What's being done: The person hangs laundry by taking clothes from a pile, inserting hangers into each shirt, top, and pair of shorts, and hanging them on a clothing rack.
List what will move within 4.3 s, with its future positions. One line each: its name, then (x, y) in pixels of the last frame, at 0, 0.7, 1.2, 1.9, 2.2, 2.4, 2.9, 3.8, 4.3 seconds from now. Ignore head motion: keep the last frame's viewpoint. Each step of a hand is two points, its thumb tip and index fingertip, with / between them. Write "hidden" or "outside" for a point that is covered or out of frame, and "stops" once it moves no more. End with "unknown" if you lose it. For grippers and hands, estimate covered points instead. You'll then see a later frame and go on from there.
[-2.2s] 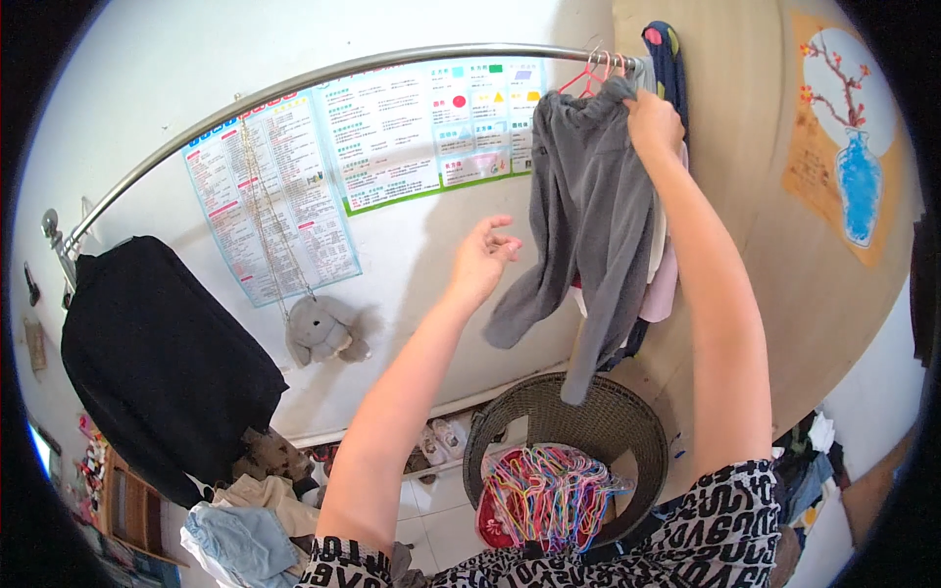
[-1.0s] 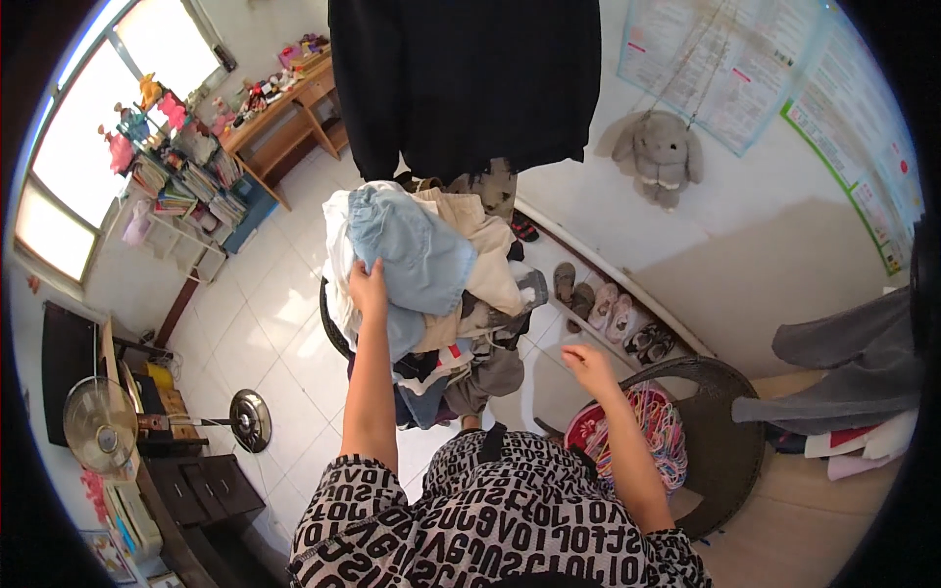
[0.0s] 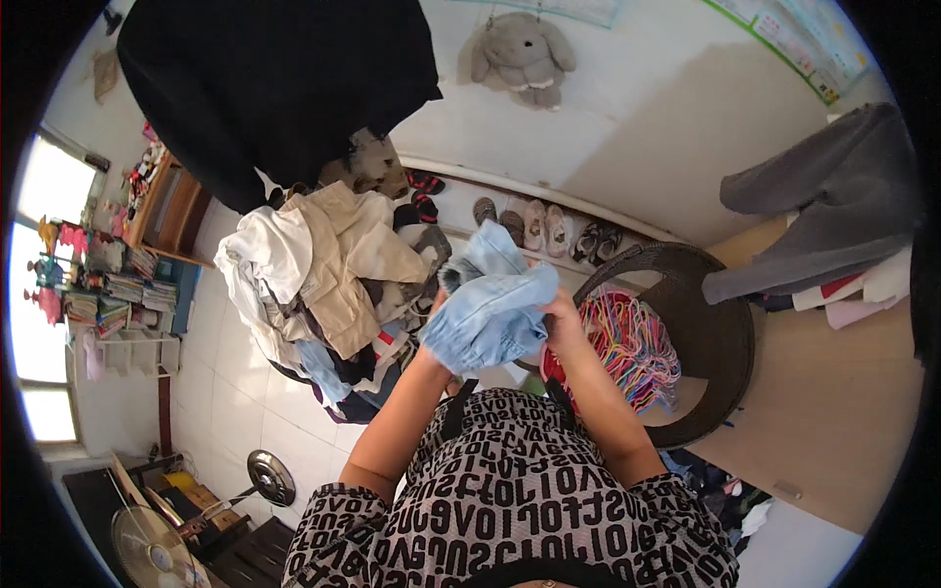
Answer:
light blue denim shorts: (490, 306) (502, 319) (504, 343) (516, 340) (516, 350) (512, 355) (505, 354) (523, 317) (521, 284)
lime green hanger: hidden hidden hidden hidden hidden hidden (590, 345) (641, 331) (562, 317)
left hand: (483, 306)/(491, 280) (474, 284)/(488, 279) (486, 322)/(478, 308) (496, 319)/(491, 308) (497, 325)/(489, 314) (492, 331)/(486, 319) (486, 335)/(482, 323) (506, 293)/(500, 282) (519, 264)/(502, 248)
right hand: (538, 302)/(524, 274) (517, 328)/(516, 319) (591, 361)/(595, 365) (596, 375)/(603, 374) (595, 370)/(602, 366) (602, 361)/(608, 356) (601, 350)/(601, 348) (622, 363)/(637, 348) (575, 341)/(568, 334)

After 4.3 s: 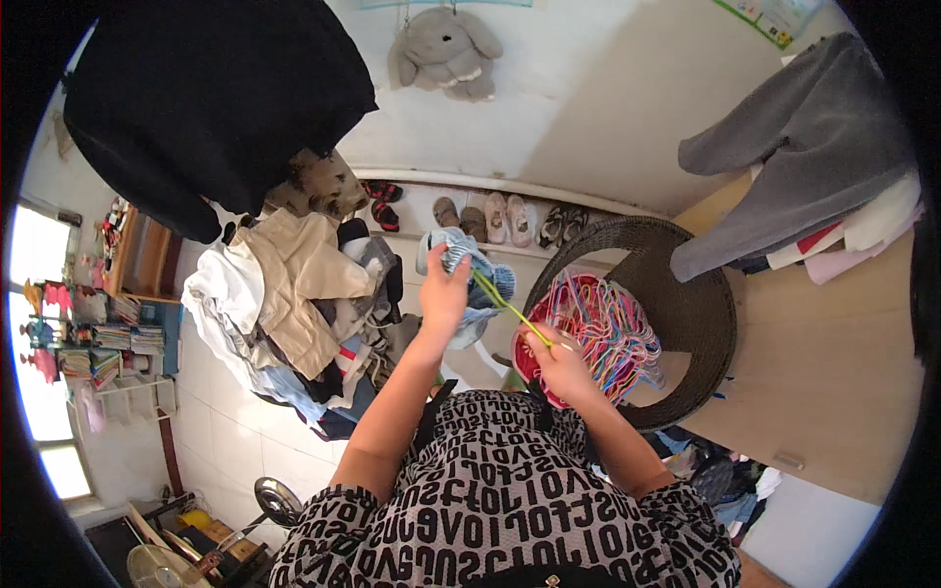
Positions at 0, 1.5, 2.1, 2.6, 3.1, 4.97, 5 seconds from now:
light blue denim shorts: (470, 282) (535, 327) (576, 249) (723, 215) (846, 130) (829, 129) (829, 129)
lime green hanger: (515, 312) (535, 273) (580, 180) (838, 98) hidden hidden hidden
white sleeveless top: (228, 288) (228, 288) (228, 288) (228, 288) (228, 288) (550, 260) (552, 260)
left hand: (466, 263)/(447, 248) (485, 275)/(478, 229) (517, 194)/(499, 171) (652, 119)/(645, 97) (788, 69)/(784, 56) (304, 329)/(283, 320) (303, 331)/(281, 321)
right hand: (531, 335)/(525, 328) (530, 273)/(519, 275) (666, 263)/(676, 243) (889, 244)/(897, 237) unknown

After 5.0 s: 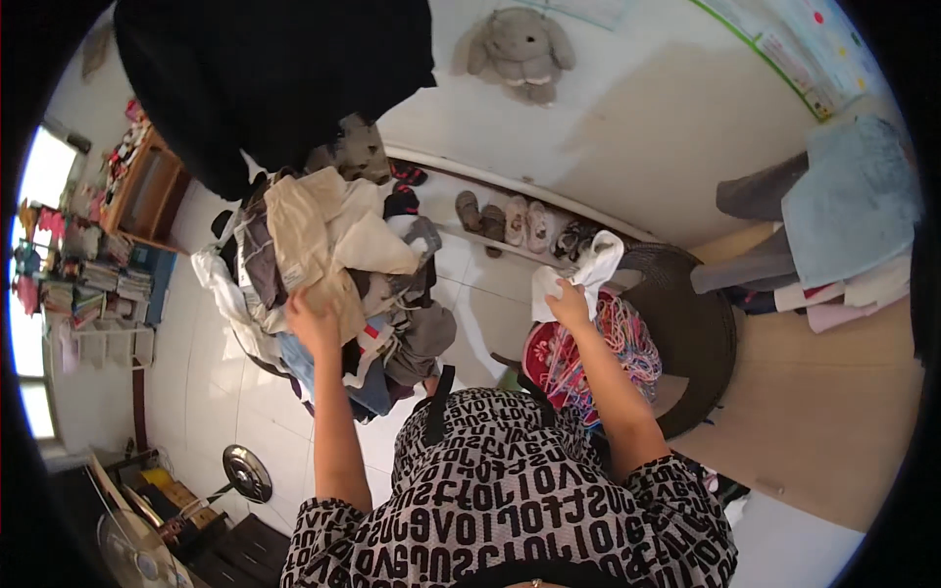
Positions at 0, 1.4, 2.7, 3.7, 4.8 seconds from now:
white sleeveless top: (582, 273) (536, 303) (533, 325) (554, 282) (548, 332)
coral pink hanger with metal hook: hidden (573, 355) (588, 322) (577, 269) (561, 281)
left hand: (327, 302)/(306, 288) (511, 311)/(510, 305) (500, 289)/(503, 294) (526, 277)/(524, 246) (525, 278)/(505, 260)
right hand: (548, 295)/(557, 279) (567, 364)/(572, 364) (599, 360)/(593, 361) (606, 285)/(586, 282) (569, 287)/(555, 283)

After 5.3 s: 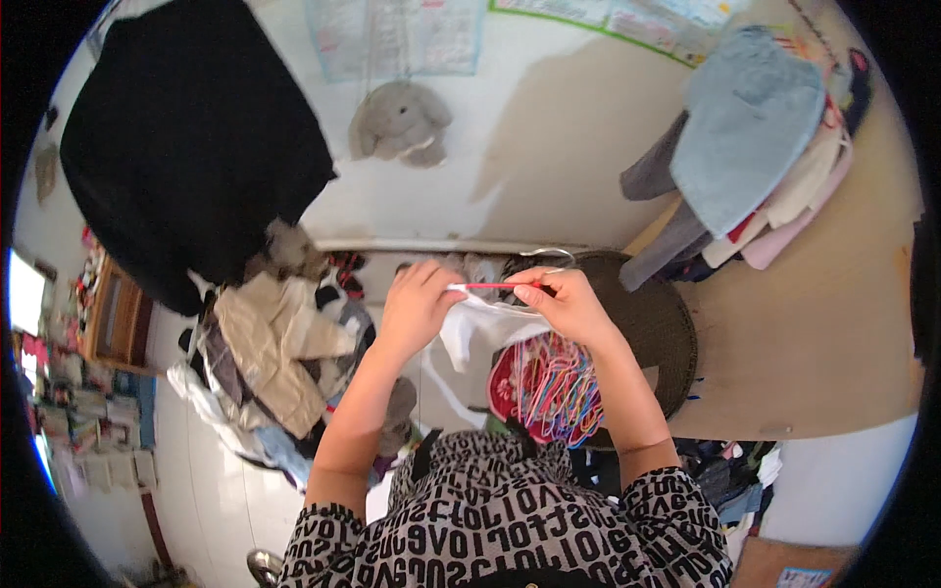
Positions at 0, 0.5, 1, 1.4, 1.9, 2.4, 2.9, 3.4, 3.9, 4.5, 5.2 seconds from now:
white sleeveless top: (485, 323) (625, 217) (737, 116) (693, 129) stops
coral pink hanger with metal hook: (507, 287) (660, 84) (773, 25) hidden hidden hidden hidden hidden hidden hidden hidden
white short-sleeved shirt: (194, 394) (194, 394) (194, 394) (194, 394) (199, 401) (314, 329) (408, 356) (442, 329) (427, 332) (450, 360) (447, 402)
left hand: (454, 294)/(452, 280) (543, 133)/(523, 96) (681, 168)/(672, 99) (350, 275)/(332, 257) (219, 427)/(215, 431) (321, 392)/(307, 357) (332, 346)/(337, 336) (365, 331)/(362, 318) (479, 390)/(488, 382) (437, 353)/(443, 350) (415, 381)/(422, 383)
right hand: (521, 297)/(518, 283) (719, 177)/(718, 170) (803, 66)/(801, 64) (708, 196)/(717, 181) (433, 379)/(427, 368) (375, 381)/(371, 334) (463, 305)/(455, 308) (501, 308)/(496, 302) (460, 337)/(450, 342) (456, 357)/(456, 367) (544, 374)/(544, 374)

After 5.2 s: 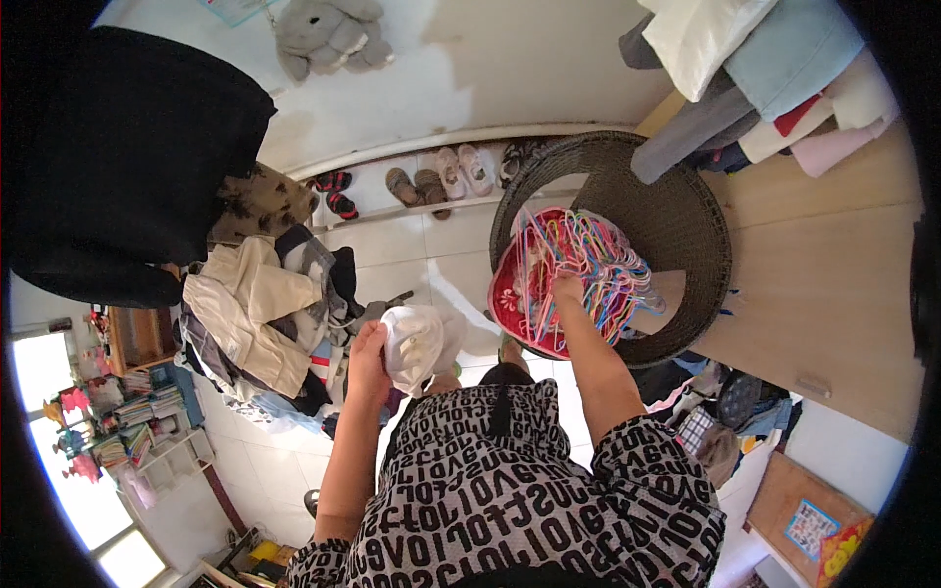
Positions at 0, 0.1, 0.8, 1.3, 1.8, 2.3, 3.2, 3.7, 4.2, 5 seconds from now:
white short-sleeved shirt: (419, 345) (425, 348) (426, 341) (430, 340) (408, 350) (419, 349) (406, 206) (435, 288) (436, 304) (634, 91)
blue hanger: hidden hidden (524, 264) (542, 258) (517, 272) hidden hidden hidden hidden hidden
light pink plastic hanger: hidden hidden (513, 270) (513, 270) (513, 270) (525, 258) (372, 279) (351, 303) (313, 350) hidden
left hand: (382, 324)/(391, 324) (384, 329)/(393, 330) (393, 332)/(401, 332) (387, 323)/(397, 323) (371, 341)/(377, 343) (381, 338)/(387, 338) (424, 282)/(411, 274) (399, 268)/(380, 246) (339, 238)/(338, 212) (370, 36)/(366, 20)
right hand: (556, 276)/(555, 275) (556, 276)/(558, 280) (519, 288)/(529, 287) (541, 290)/(543, 286) (524, 282)/(525, 283) (533, 261)/(534, 254) (460, 199)/(457, 217) (447, 264)/(437, 265) (504, 254)/(489, 254) (808, 97)/(805, 91)

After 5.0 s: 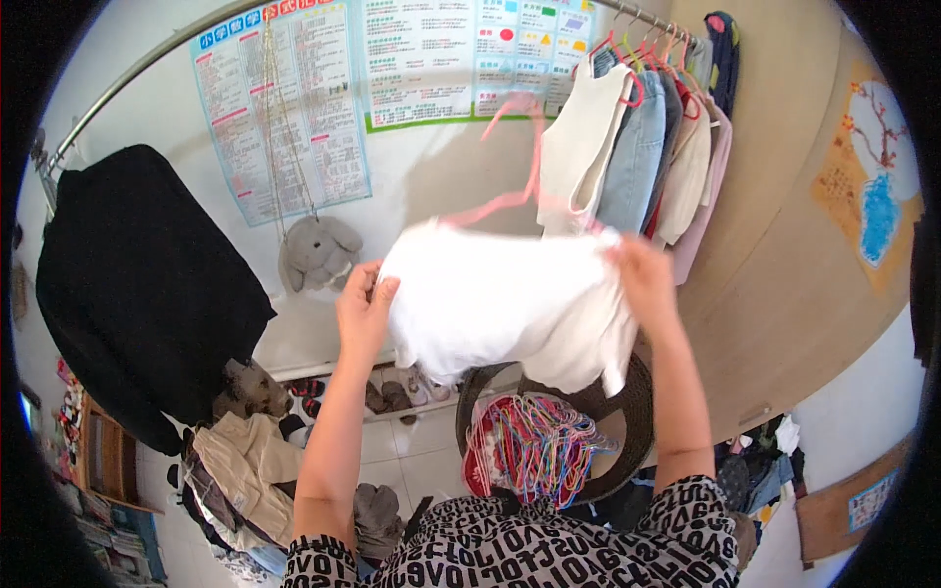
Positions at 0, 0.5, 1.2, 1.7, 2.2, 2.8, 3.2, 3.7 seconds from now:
white short-sleeved shirt: (507, 301) (578, 157) (553, 193) stops
light pink plastic hanger: (526, 198) (613, 37) hidden hidden hidden hidden hidden hidden
white shirt with dark print: hidden hidden (225, 566) (231, 552) (291, 518) (367, 432) (390, 430) (364, 413)
left hand: (395, 279)/(389, 268) (420, 307)/(425, 301) (243, 568)/(240, 567) (233, 560)/(238, 551) (265, 520)/(284, 518) (320, 445)/(330, 433) (290, 437)/(313, 421) (341, 396)/(369, 380)
right hand: (608, 254)/(608, 251) (646, 59)/(652, 65) (450, 419)/(445, 411) (372, 491)/(365, 482) (340, 450)/(329, 457) (454, 393)/(432, 389) (513, 361)/(487, 350) (409, 477)/(396, 451)

